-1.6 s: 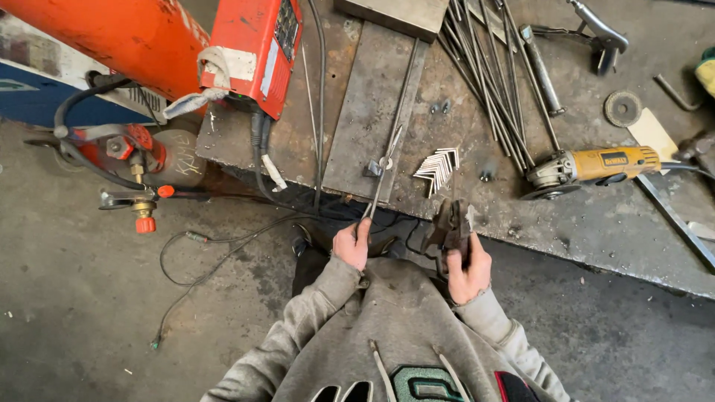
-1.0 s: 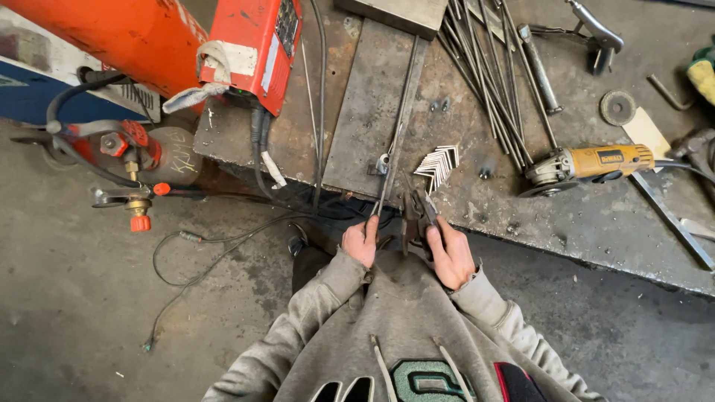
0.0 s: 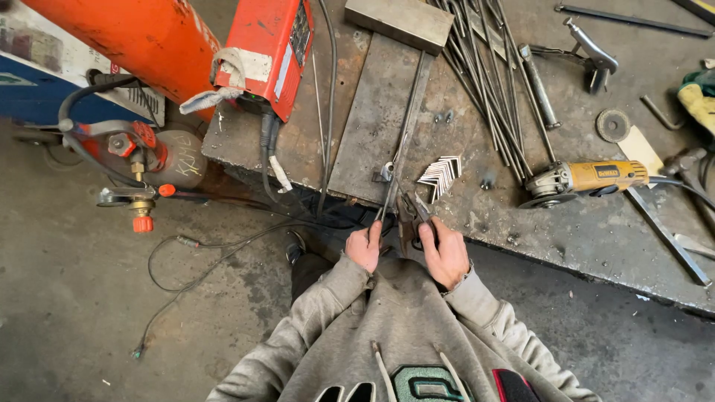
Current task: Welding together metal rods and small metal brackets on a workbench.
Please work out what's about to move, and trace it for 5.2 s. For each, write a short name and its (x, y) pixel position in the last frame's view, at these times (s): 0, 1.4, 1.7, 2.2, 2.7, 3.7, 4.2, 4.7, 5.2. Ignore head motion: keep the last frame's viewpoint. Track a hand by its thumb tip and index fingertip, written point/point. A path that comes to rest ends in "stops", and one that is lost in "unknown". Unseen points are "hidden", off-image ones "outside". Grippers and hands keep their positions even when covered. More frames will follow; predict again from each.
looped metal rod: (403, 138) (405, 120) (406, 118) (397, 130) (400, 135) (401, 136) (405, 134) (403, 134) (402, 141)

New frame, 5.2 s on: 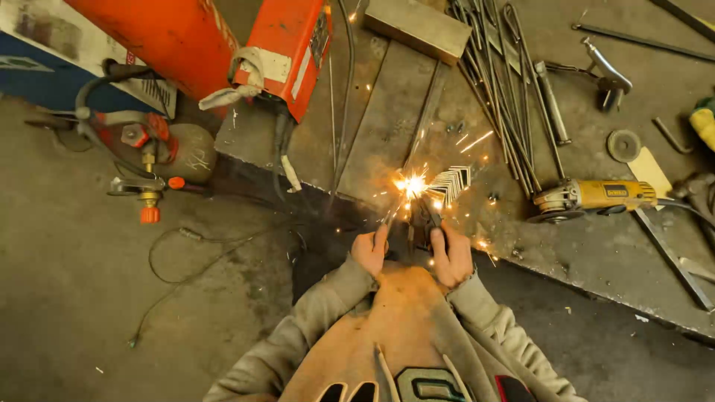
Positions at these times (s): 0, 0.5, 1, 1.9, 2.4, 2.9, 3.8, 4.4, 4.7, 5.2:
looped metal rod: (414, 145) (412, 146) (412, 146) (414, 142) (413, 144) (411, 146) (404, 146) (399, 150) stops
small metal angle bracket: (393, 178) (393, 178) (393, 178) (393, 178) (393, 178) (393, 178) (379, 175) (372, 174) stops
welding electrode holder: (427, 223) (424, 223) (423, 224) (424, 225) (451, 222) (481, 218) (504, 210) (507, 220) stops
steel eye bolt: hidden hidden hidden hidden hidden hidden (413, 164) (422, 166) (427, 186) (410, 176)
left hand: (386, 227)/(382, 252) (385, 228)/(384, 248) (386, 228)/(385, 250) (385, 231)/(384, 250) (383, 229)/(381, 247) (385, 228)/(382, 250) (363, 216)/(361, 230) (354, 215)/(353, 226) stops
right hand: (434, 231)/(438, 224) (435, 233)/(441, 223) (430, 236)/(438, 224) (427, 241)/(435, 228) (433, 230)/(435, 230) (482, 230)/(480, 220) (482, 237)/(498, 224) (421, 196)/(417, 186) (431, 188)/(440, 181) (420, 174)/(426, 170)

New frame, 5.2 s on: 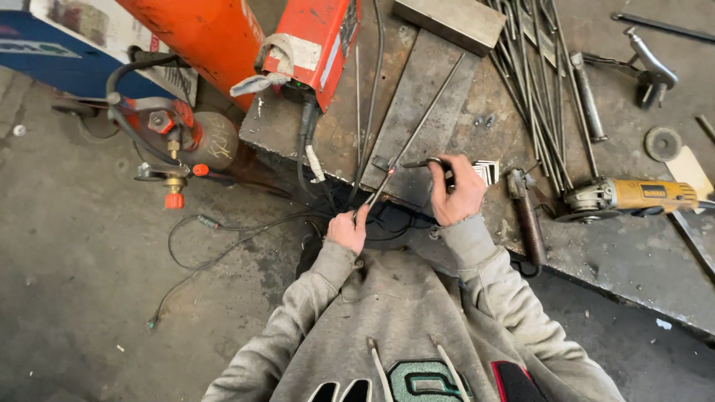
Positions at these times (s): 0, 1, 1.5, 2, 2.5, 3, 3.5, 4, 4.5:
steel eye bolt: (422, 164) (423, 157) (414, 154) (412, 156) (410, 159) (404, 166) (417, 163) (447, 187) (457, 193)
right hand: (432, 162)/(438, 158) (435, 159)/(435, 153) (425, 157)/(424, 151) (422, 163)/(416, 152) (428, 175)/(417, 157) (420, 183)/(404, 161) (429, 168)/(427, 161) (469, 192)/(465, 186) (473, 199)/(473, 189)

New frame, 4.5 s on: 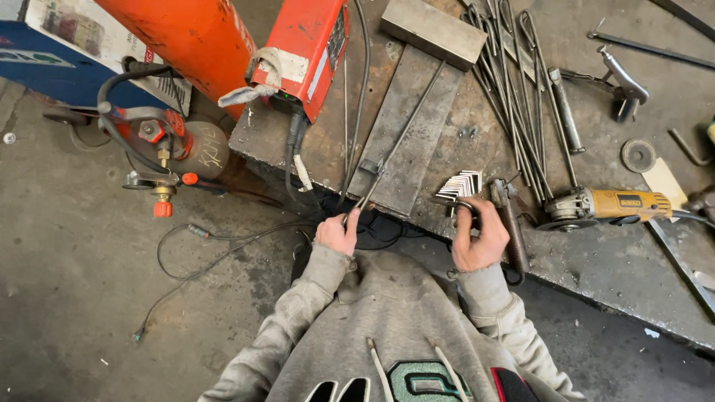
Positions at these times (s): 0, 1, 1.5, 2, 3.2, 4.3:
steel eye bolt: (449, 202) (401, 166) (404, 164) (393, 169) (414, 163) (390, 189)
right hand: (465, 207)/(464, 198) (411, 166)/(411, 162) (416, 166)/(413, 160) (403, 169)/(402, 163) (427, 166)/(424, 161) (400, 200)/(391, 191)

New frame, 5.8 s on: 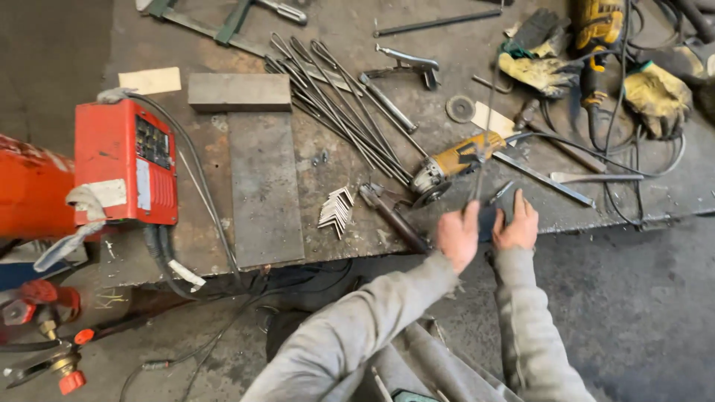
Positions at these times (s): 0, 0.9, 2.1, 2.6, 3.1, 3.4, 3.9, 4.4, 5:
looped metal rod: (487, 136) (511, 132) stops
small metal angle bracket: (474, 157) (506, 142) stops
steel eye bolt: (500, 193) (488, 176) stops
looped metal rod: hidden hidden (420, 90) (398, 162) (264, 203) (271, 204) (236, 203) (250, 189) (258, 182)
small metal angle bracket: hidden hidden hidden hidden hidden (360, 212) (282, 192) (280, 195) (282, 210)
left hand: (474, 203)/(473, 221) (328, 242)/(316, 237) (287, 241)/(278, 237) (274, 215)/(265, 202) (243, 312)/(237, 316) (254, 303)/(250, 312) (255, 283)/(256, 291) (263, 274)/(262, 283) (269, 266)/(266, 274)
right hand: (500, 207)/(517, 191) (506, 211)/(515, 211) (472, 92)/(484, 92) (507, 122)/(505, 120) (350, 230)/(373, 226) (357, 221)/(373, 218) (288, 202)/(296, 198) (284, 199)/(299, 187) (279, 218)/(285, 200)

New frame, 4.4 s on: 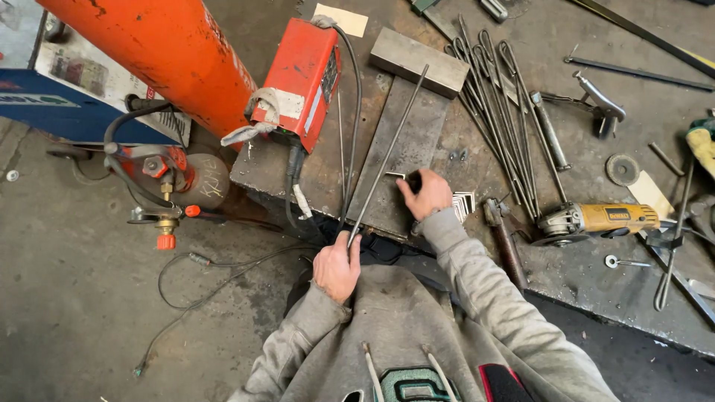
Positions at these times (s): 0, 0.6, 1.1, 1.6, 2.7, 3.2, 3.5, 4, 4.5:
looped metal rod: (387, 160) (395, 157) (399, 154) (403, 152) (409, 157) stops
small metal angle bracket: (397, 176) (397, 191) (395, 170) (392, 168) (393, 184) stops
left hand: (359, 237)/(352, 243) (365, 233)/(358, 238) (376, 221)/(367, 227) (378, 218)/(369, 220) (382, 234)/(369, 239) (385, 233)/(372, 242) (385, 232)/(374, 241) stops
right hand: (398, 182)/(416, 178) (390, 196)/(404, 184) (394, 179)/(408, 171) (396, 179)/(404, 167) (401, 197)/(408, 184) stops

